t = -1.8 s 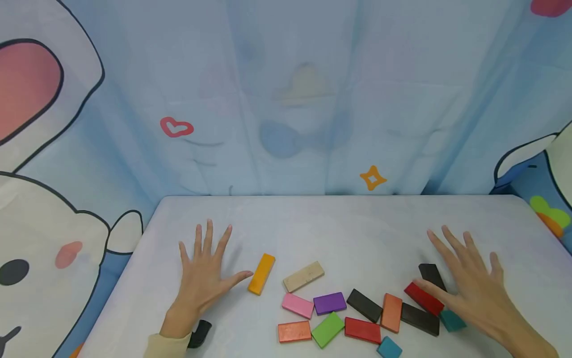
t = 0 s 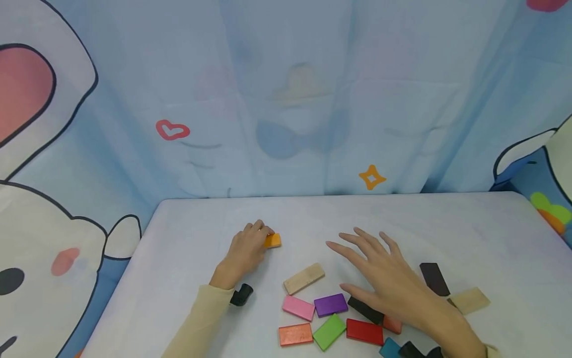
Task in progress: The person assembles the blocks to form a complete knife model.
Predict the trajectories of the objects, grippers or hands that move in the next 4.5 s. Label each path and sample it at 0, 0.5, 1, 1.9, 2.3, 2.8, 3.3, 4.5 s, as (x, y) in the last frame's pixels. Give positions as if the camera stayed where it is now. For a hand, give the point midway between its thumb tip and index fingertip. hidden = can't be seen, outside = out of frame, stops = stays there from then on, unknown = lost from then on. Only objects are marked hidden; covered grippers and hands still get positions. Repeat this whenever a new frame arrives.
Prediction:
natural wood block: (304, 278) (304, 278) (303, 280) (311, 272) (309, 252) (301, 241) stops
right hand: (349, 262) (325, 259) (315, 278) (320, 271) (320, 250) (311, 239) (310, 239) (294, 277)

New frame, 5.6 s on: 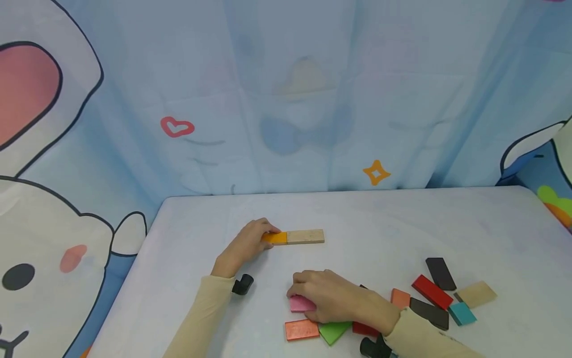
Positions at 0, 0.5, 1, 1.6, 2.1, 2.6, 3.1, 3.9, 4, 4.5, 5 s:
pink block: (305, 303) (316, 277) (350, 240) (341, 235) stops
purple block: (338, 299) (338, 299) (338, 299) (338, 299) (338, 299) (338, 299) (338, 299) (338, 298) (339, 298) (339, 297) (340, 283)
right hand: (312, 303) (323, 276) (356, 240) (348, 234) (345, 234) (344, 235) (340, 240) (346, 298) (346, 299) (344, 299) (346, 284)

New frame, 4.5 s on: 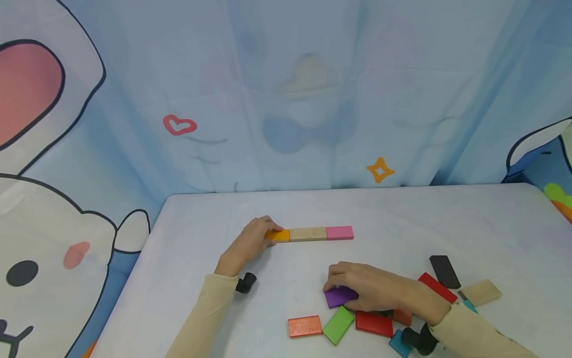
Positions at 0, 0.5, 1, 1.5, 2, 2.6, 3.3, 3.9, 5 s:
purple block: (341, 295) (343, 282) (373, 246) (378, 235) (369, 232) stops
right hand: (347, 297) (349, 282) (379, 247) (384, 236) (376, 232) (372, 231) (372, 231) (378, 285) (379, 297)

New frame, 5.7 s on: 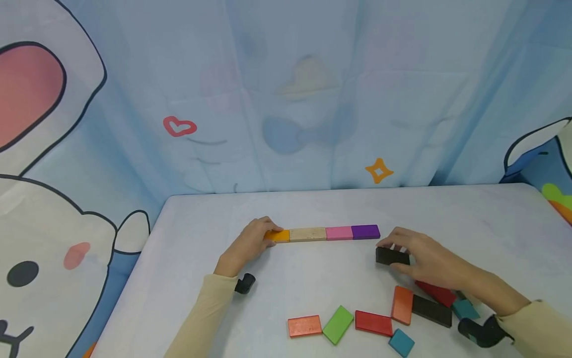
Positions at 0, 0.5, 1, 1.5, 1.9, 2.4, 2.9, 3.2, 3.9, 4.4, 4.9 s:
black block: (392, 257) (409, 238) (398, 231) (393, 231) stops
green block: (338, 324) (338, 324) (338, 324) (338, 324) (338, 324) (338, 324) (338, 324) (338, 324) (337, 326) (342, 296) (356, 247)
right hand: (394, 257) (413, 238) (402, 229) (396, 231) (395, 231) (387, 232) (352, 276) (346, 319) (346, 330) (350, 300) (363, 248)

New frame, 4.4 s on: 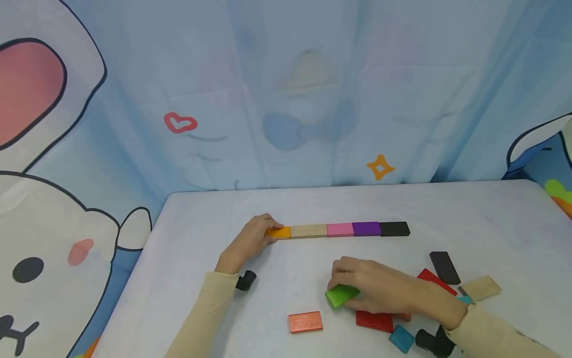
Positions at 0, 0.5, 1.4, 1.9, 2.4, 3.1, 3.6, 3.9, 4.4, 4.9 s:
green block: (343, 292) (357, 244) (353, 240) stops
right hand: (351, 296) (365, 245) (361, 239) (359, 241) (359, 242) (358, 242) (358, 241) (350, 242) (314, 303) (312, 325)

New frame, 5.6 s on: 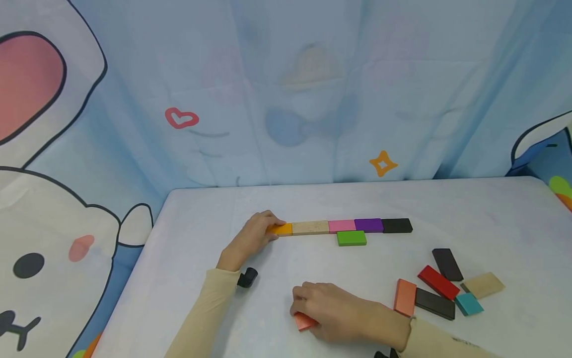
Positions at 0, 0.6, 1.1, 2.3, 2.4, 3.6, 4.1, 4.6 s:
orange block: (309, 317) (326, 249) (326, 238) stops
right hand: (317, 319) (332, 251) (333, 240) (332, 242) (332, 241) (364, 268) (374, 313) (377, 310)

